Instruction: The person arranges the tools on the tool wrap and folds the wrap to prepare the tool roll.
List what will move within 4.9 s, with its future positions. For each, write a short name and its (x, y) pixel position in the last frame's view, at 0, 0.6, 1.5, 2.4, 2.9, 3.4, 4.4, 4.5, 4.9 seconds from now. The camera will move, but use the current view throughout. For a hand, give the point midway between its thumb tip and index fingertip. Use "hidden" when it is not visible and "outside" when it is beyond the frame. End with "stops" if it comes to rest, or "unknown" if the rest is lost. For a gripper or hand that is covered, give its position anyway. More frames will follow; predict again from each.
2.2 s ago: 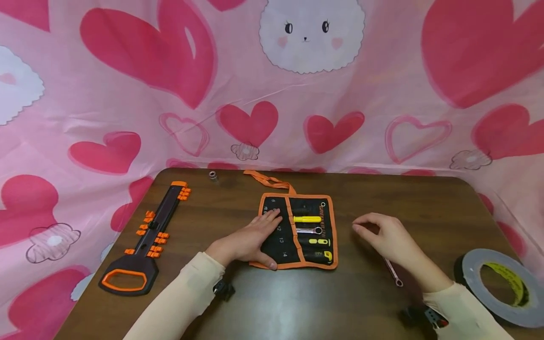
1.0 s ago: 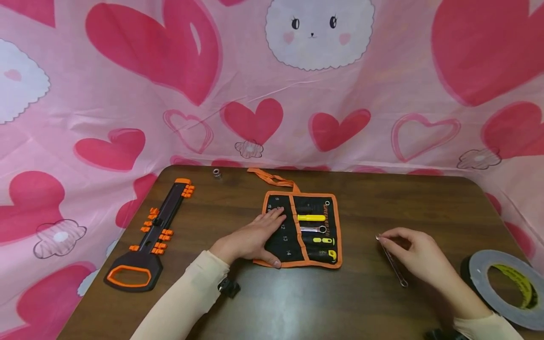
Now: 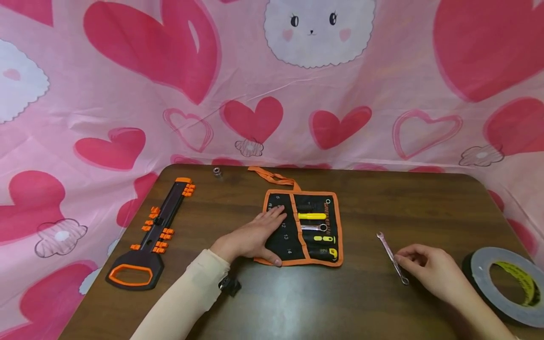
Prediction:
small silver combination wrench: (393, 259) (392, 258) (390, 245) (379, 233) (370, 224) (358, 214) (335, 205) (333, 204) (326, 202)
right hand: (400, 260) (398, 265) (398, 254) (392, 237) (380, 229) (368, 217) (345, 205) (344, 204) (335, 202)

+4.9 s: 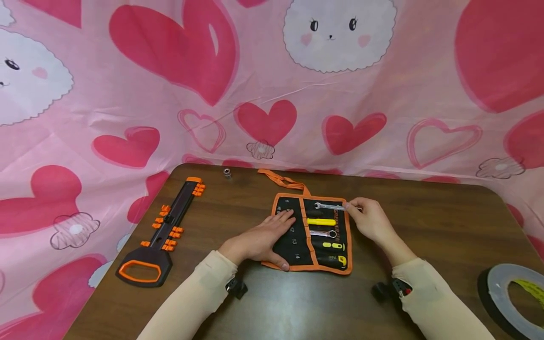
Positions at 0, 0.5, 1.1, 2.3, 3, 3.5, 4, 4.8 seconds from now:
small silver combination wrench: (337, 208) (329, 204) (321, 204) (319, 204) (316, 204) stops
right hand: (346, 208) (338, 204) (331, 205) (332, 206) (327, 206) (326, 206) (325, 204) (346, 218)

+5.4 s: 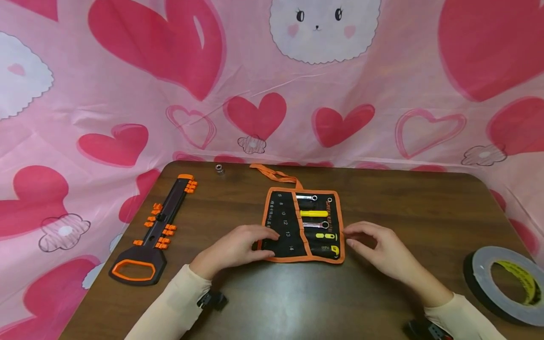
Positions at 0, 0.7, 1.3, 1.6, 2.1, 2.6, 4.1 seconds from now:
left hand: (276, 250) (270, 258) (273, 244) (273, 237) (274, 231) (273, 229) (286, 231)
right hand: (346, 240) (336, 258) (332, 257) (331, 251) (332, 247) (333, 236) (328, 232)

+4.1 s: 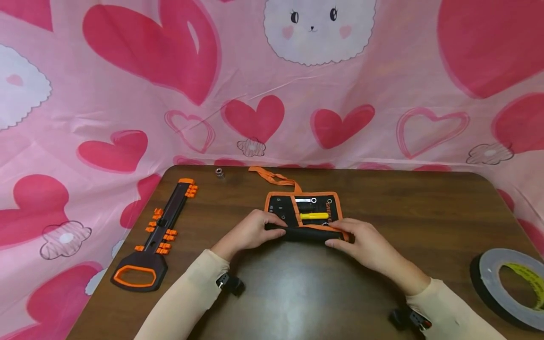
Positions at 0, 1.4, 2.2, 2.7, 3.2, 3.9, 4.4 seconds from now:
left hand: (286, 234) (286, 228) (285, 225) (283, 226) (282, 221) (283, 214) (281, 210)
right hand: (329, 235) (328, 229) (329, 221) (330, 219) (329, 216) stops

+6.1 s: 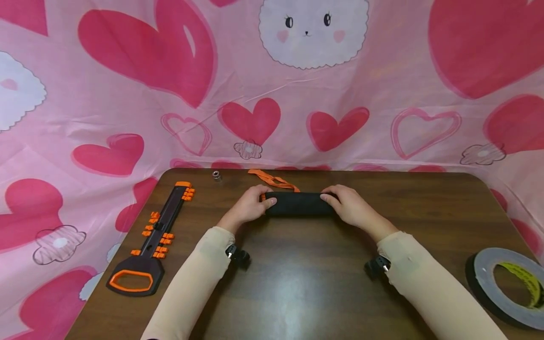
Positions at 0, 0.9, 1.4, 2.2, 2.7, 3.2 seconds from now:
left hand: (276, 200) (287, 204) (285, 203) (283, 204) (283, 207) unknown

